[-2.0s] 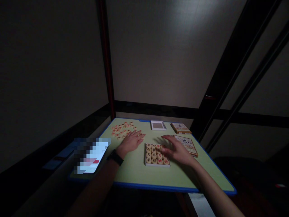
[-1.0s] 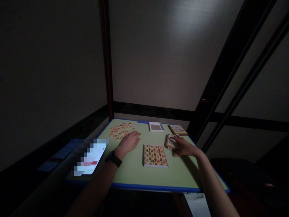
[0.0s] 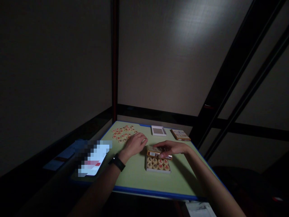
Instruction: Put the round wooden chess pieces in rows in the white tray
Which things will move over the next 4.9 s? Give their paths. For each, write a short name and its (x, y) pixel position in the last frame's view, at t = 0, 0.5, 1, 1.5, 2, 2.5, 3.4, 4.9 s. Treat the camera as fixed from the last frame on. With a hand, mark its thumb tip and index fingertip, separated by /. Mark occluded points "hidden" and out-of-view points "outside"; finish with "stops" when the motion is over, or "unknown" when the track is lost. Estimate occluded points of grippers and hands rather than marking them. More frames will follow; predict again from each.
printed chess box lid: (158, 153) (157, 161) (155, 164) (158, 155) (159, 153) (159, 153) (183, 147) (179, 146)
left hand: (147, 140)/(147, 141) (151, 149)/(151, 151) (151, 152)/(151, 151) (150, 148)/(150, 146) (160, 172)/(158, 146) unknown
right hand: (160, 159)/(152, 149) (159, 175)/(150, 154) (157, 184)/(152, 152) (161, 169)/(158, 145) (162, 148)/(162, 142) (159, 149)/(159, 145) (186, 146)/(186, 145) (171, 143)/(173, 143)

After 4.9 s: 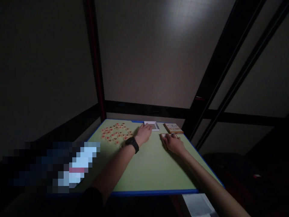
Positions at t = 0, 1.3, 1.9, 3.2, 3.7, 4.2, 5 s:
white tray with brown bottom: (151, 126) (149, 158) (145, 158) stops
pile of round wooden chess pieces: (116, 134) (116, 134) (116, 134) (116, 134) (116, 134) (121, 137) (125, 140)
left hand: (148, 132)/(152, 128) (137, 153)/(139, 151) (127, 146)/(126, 145) (130, 148)/(133, 147) (130, 142)/(131, 137) (119, 128)/(119, 125) (131, 131)/(133, 129)
right hand: (164, 138)/(166, 137) (145, 144)/(142, 145) (144, 143)/(142, 145) (148, 139)/(145, 145) (147, 140)/(145, 144) (146, 139)/(145, 143) (146, 143)/(143, 146)

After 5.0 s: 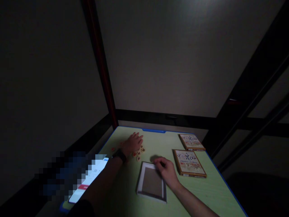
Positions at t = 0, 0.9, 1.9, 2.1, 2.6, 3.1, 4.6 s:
left hand: (141, 141)/(143, 137) (134, 147)/(133, 141) (130, 150)/(132, 142) (131, 151)/(134, 142) (130, 150)/(132, 141) (124, 151)/(125, 141) (128, 150)/(131, 142)
right hand: (155, 161)/(152, 163) (136, 138)/(133, 138) (138, 142)/(137, 143) (147, 139)/(146, 140) (141, 137)/(138, 137) (130, 138)/(125, 140) (139, 141)/(132, 143)

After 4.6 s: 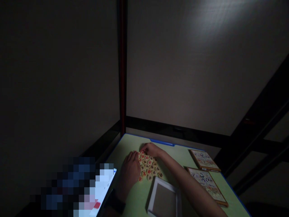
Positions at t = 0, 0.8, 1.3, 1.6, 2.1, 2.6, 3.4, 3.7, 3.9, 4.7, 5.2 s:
white tray with brown bottom: (164, 200) (164, 200) (164, 200) (164, 200) (166, 209) outside stops
left hand: (136, 162)/(139, 153) (136, 161)/(141, 154) (137, 159)/(141, 156) (144, 167)/(144, 168) (139, 185)/(139, 173) (140, 182)/(141, 174) (141, 184)/(143, 176) (140, 184)/(143, 175) (138, 165)/(140, 161) (130, 154)/(130, 156) (127, 152)/(127, 151)
right hand: (146, 152)/(140, 154) (148, 154)/(141, 154) (160, 166)/(155, 165) (172, 187)/(168, 188) (167, 189)/(166, 195) (162, 183)/(164, 193) (165, 177)/(165, 184) (167, 175)/(166, 181) (168, 173)/(166, 177) (161, 159)/(156, 158) (157, 159)/(154, 159)

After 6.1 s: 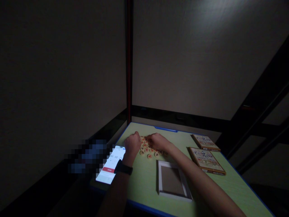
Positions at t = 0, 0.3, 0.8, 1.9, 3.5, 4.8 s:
small stack of round wooden chess pieces: hidden hidden (152, 140) (161, 147) (161, 160) (160, 163)
left hand: (137, 136)/(137, 137) (137, 136)/(137, 137) (151, 136)/(152, 143) (160, 146)/(160, 142) (156, 166)/(159, 158) (150, 141)/(150, 138)
right hand: (151, 143)/(148, 144) (151, 144)/(147, 144) (153, 142)/(151, 138) (162, 149)/(160, 141) (162, 164)/(158, 159) (161, 169)/(157, 158)

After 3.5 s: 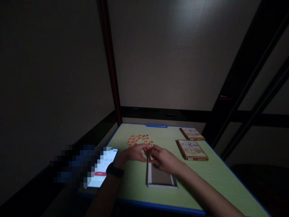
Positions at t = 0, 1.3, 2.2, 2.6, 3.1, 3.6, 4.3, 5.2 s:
small stack of round wooden chess pieces: hidden hidden hidden hidden hidden hidden (146, 142) (155, 147)
left hand: (146, 162)/(149, 154) (140, 139)/(140, 136) (130, 140)/(131, 140) (128, 139)/(130, 141) (127, 134)/(128, 134) (123, 130)/(124, 127) (142, 133)/(144, 135) (154, 145)/(153, 146)
right hand: (152, 160)/(147, 155) (152, 164)/(148, 154) (154, 143)/(148, 145) (147, 142)/(145, 144) (143, 146)/(141, 144) (135, 151)/(130, 154) (147, 145)/(143, 141) (155, 148)/(153, 145)

